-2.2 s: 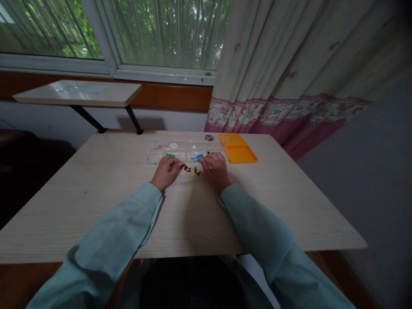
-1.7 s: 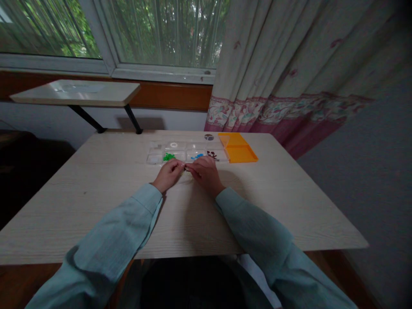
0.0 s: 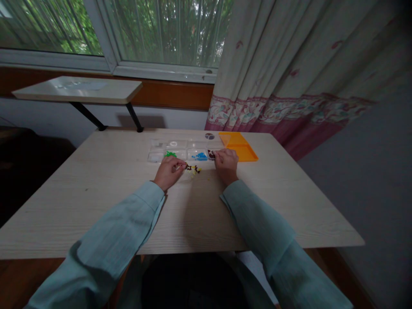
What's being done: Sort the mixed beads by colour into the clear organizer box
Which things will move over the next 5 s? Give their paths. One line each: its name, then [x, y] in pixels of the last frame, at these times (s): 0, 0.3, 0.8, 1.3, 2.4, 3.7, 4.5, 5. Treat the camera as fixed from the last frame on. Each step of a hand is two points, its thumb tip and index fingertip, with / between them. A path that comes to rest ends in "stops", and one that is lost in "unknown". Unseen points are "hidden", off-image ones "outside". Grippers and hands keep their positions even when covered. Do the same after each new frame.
left hand: [185, 166]/[185, 166] [187, 171]/[187, 166] [186, 171]/[186, 166] [185, 170]/[186, 166] [185, 162]/[185, 166] [183, 160]/[186, 164] [196, 174]/[195, 167] [198, 172]/[197, 169]
right hand: [215, 153]/[214, 153] [213, 154]/[212, 155] [212, 154]/[211, 154] [212, 154]/[210, 155] [188, 169]/[186, 163] [219, 152]/[217, 153] [210, 154]/[208, 156] [210, 153]/[209, 155]

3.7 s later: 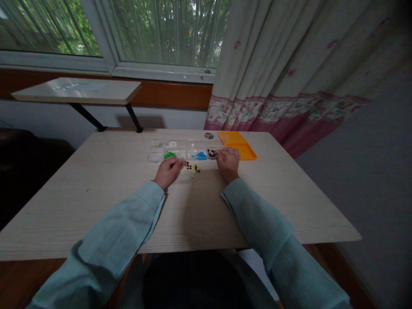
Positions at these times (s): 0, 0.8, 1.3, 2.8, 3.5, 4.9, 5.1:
left hand: [182, 160]/[186, 164] [195, 173]/[195, 167] [198, 171]/[197, 169] [192, 163]/[191, 166] [189, 160]/[189, 166] [183, 164]/[187, 162] [185, 165]/[186, 163]
right hand: [218, 152]/[216, 152] [209, 154]/[208, 155] [210, 153]/[208, 154] [206, 155]/[204, 156] [192, 164]/[190, 164] [214, 151]/[211, 153] [213, 152]/[210, 153]

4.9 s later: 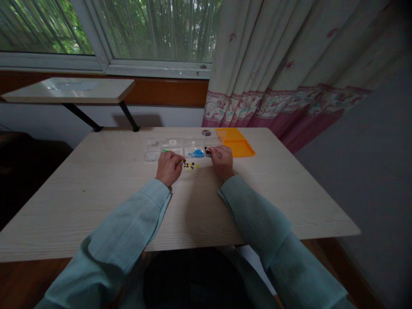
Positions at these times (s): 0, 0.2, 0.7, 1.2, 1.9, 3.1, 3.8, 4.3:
right hand: [212, 148]/[209, 150] [211, 149]/[208, 151] [210, 149]/[207, 151] [200, 155]/[198, 155] [191, 162]/[188, 161] [215, 149]/[212, 147] [213, 149]/[210, 148] [211, 150]/[208, 149]

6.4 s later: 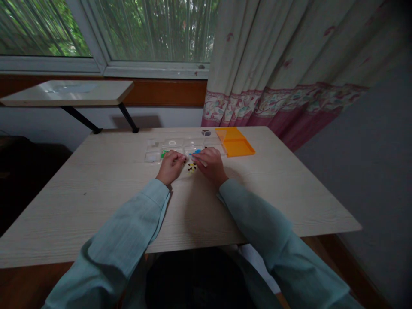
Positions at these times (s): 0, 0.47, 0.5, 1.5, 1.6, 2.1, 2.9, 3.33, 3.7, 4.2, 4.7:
left hand: [184, 157]/[184, 161] [186, 158]/[186, 163] [186, 158]/[186, 163] [176, 156]/[177, 158] [176, 155]/[177, 158] [179, 164]/[179, 161] [184, 162]/[182, 162] [184, 158]/[183, 160] [186, 158]/[187, 162] [186, 159]/[187, 162] [174, 154]/[176, 155]
right hand: [194, 159]/[192, 156] [190, 162]/[188, 160] [190, 162]/[188, 160] [217, 149]/[214, 148] [217, 149]/[215, 149] [214, 149]/[213, 149] [211, 150]/[209, 150] [200, 155]/[199, 154] [190, 163]/[188, 160] [191, 161]/[188, 160] [215, 148]/[214, 149]

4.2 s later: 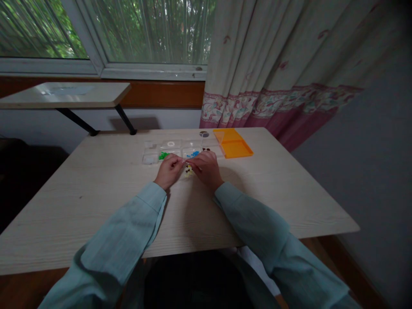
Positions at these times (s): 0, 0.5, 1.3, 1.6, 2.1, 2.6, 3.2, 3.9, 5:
left hand: [184, 161]/[185, 164] [171, 156]/[174, 157] [175, 166]/[175, 167] [175, 168]/[176, 164] [177, 166]/[177, 165] [178, 167]/[178, 166] [180, 164]/[179, 164] [184, 161]/[184, 163] [185, 208]/[184, 203]
right hand: [189, 163]/[186, 162] [213, 150]/[213, 151] [215, 148]/[211, 148] [214, 149]/[210, 149] [213, 149]/[209, 149] [212, 149]/[209, 149] [212, 149]/[209, 150] [188, 164]/[185, 161] [200, 155]/[198, 156]

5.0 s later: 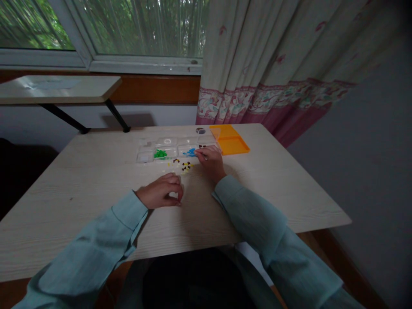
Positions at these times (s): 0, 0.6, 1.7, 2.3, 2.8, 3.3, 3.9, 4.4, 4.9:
left hand: [182, 206]/[181, 201] [183, 160]/[182, 161] [179, 158]/[182, 159] [167, 154]/[171, 155] [176, 163]/[174, 160] [173, 163]/[174, 161] [176, 164]/[174, 163] [174, 157]/[175, 161] [178, 159]/[178, 163]
right hand: [196, 152]/[195, 153] [191, 156]/[190, 154] [193, 155]/[191, 154] [210, 146]/[208, 146] [205, 149]/[202, 149] [204, 149]/[201, 149] [203, 149]/[200, 150] [194, 155]/[192, 155] [185, 162]/[182, 161]

